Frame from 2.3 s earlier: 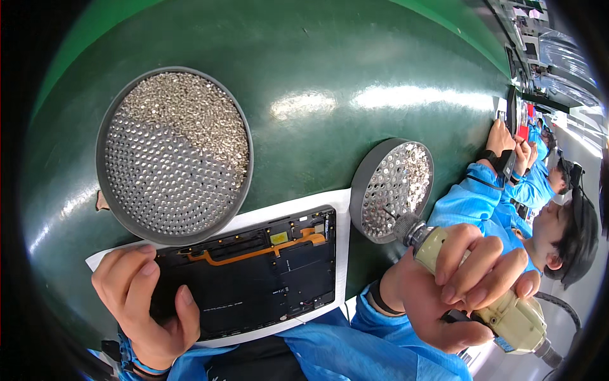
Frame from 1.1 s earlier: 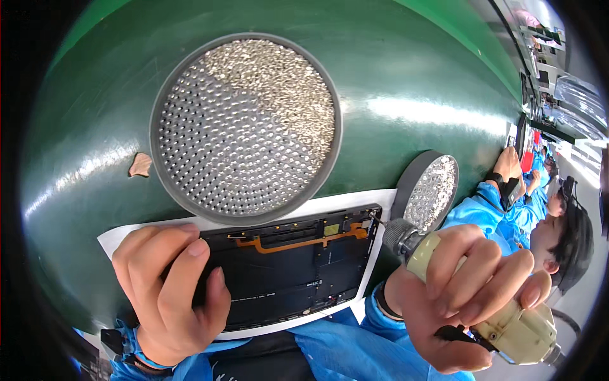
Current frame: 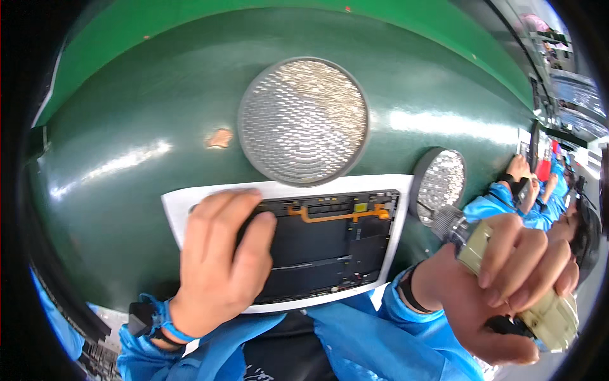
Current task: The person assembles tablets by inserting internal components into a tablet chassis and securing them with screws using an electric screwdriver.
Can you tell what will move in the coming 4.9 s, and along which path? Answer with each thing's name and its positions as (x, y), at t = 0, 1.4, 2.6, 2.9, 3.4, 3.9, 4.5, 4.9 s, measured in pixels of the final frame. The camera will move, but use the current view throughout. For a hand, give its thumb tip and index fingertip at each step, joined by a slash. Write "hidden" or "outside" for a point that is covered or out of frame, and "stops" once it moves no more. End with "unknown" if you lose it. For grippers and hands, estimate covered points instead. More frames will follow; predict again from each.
cream electric screwdriver: (509, 276) (434, 224) (399, 266) (402, 274) (378, 268) (356, 264) (377, 292) (449, 298)
left hand: (251, 238)/(263, 214) (273, 255)/(291, 219) (272, 252)/(291, 218) (275, 252)/(290, 218) (280, 255)/(291, 218) (284, 253)/(294, 216) (289, 247)/(297, 219) (279, 251)/(288, 218)
right hand: outside/(558, 283) (466, 370)/(542, 182) outside/(509, 292) (493, 311)/(474, 310) outside/(494, 309) outside/(467, 335) (397, 354)/(432, 319) outside/(553, 320)

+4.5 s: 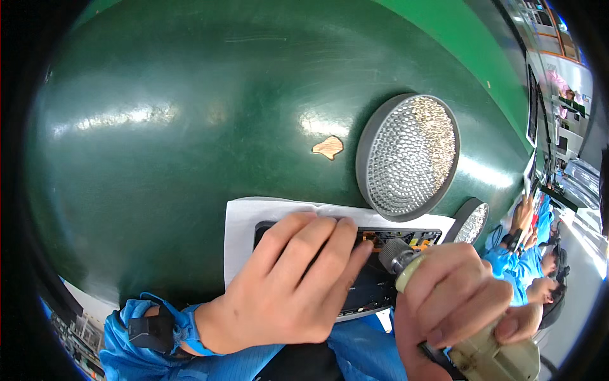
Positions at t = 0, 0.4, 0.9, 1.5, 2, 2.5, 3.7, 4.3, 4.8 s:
cream electric screwdriver: (459, 319) (492, 318) (493, 293) (495, 291) (459, 317) (458, 312) outside (470, 369) (496, 315)
left hand: (339, 266)/(360, 242) (330, 269)/(352, 240) (327, 269)/(347, 239) (327, 268)/(344, 241) (340, 264)/(343, 244) (334, 264)/(354, 242) (387, 363)/(421, 343) (389, 356)/(417, 347) (256, 283)/(232, 264)
right hand: (468, 360)/(499, 333) outside/(554, 331) (487, 364)/(552, 274) (482, 362)/(550, 276) outside/(541, 330) outside/(541, 329) outside outside/(437, 376) (432, 299)/(467, 297)

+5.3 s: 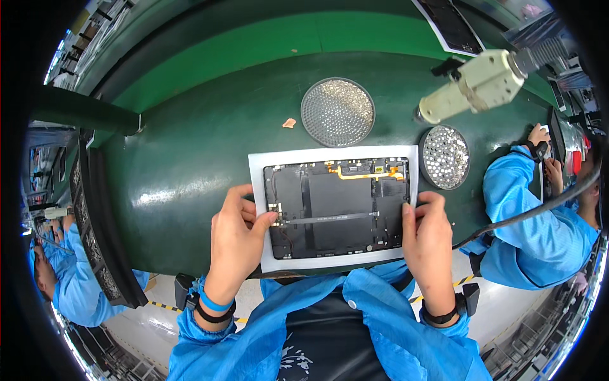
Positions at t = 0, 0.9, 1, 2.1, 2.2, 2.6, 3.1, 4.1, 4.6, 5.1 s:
cream electric screwdriver: (473, 86) (473, 86) (473, 86) (473, 86) (473, 86) (473, 86) (473, 86) (473, 86) (500, 121) (526, 198)
black tablet chassis on white foam sheet: (337, 210) (170, 55) (170, 55) (170, 55) (170, 55) (170, 55) (170, 55) (170, 55) (170, 55) hidden
black tablet chassis on white foam sheet: (451, 24) (451, 24) (451, 24) (370, 4) (322, 8) (213, 174) (333, 230) (340, 209) (354, 196) (356, 199)
left hand: (272, 215)/(257, 190) (220, 151)/(219, 133) (225, 153)/(224, 136) (271, 137)/(268, 119) (269, 129)/(268, 110) (203, 219)/(196, 182) (275, 240)/(282, 209) (270, 220)/(255, 193) (305, 179)/(306, 146) (319, 185)/(328, 153)
right hand: (412, 207)/(424, 200) outside outside (393, 28)/(389, 34) (353, 33)/(353, 41) (294, 201)/(301, 195) (399, 219)/(409, 222) (409, 202)/(423, 191) (448, 112)/(504, 103) (511, 173)/(544, 169)

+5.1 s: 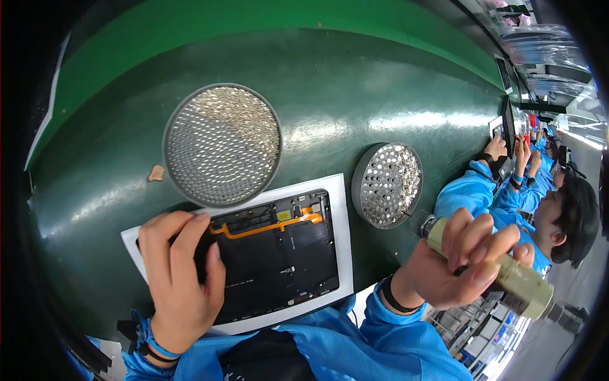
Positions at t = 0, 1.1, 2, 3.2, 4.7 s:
cream electric screwdriver: (490, 267) (469, 267) (469, 266) (445, 257) (411, 276)
left hand: (206, 250)/(203, 217) (188, 257)/(198, 222) (197, 255)/(201, 221) (211, 259)/(204, 218) (213, 269)/(211, 240)
right hand: (485, 276)/(526, 247) (435, 311)/(503, 232) (440, 328)/(498, 235) (332, 293)/(440, 199) outside/(406, 260)

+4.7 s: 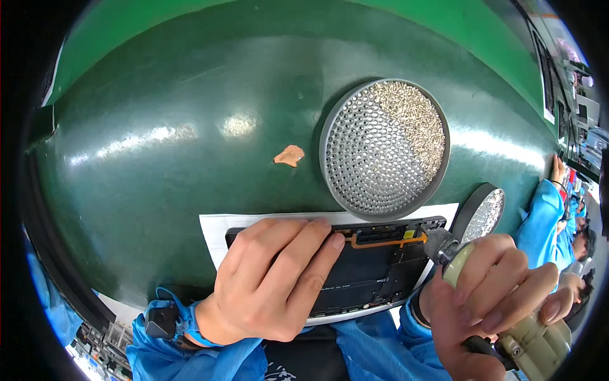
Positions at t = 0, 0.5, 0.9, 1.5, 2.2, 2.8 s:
cream electric screwdriver: (500, 307) (476, 320) (476, 301) (445, 327) (410, 320) (433, 337)
left hand: (312, 265)/(333, 239) (312, 268)/(333, 236) (315, 275)/(335, 239) (315, 268)/(333, 237) (325, 265)/(338, 239) (323, 258)/(326, 240)
right hand: outside/(571, 313) outside/(546, 335) outside/(556, 308) outside/(539, 367) outside outside/(502, 371)

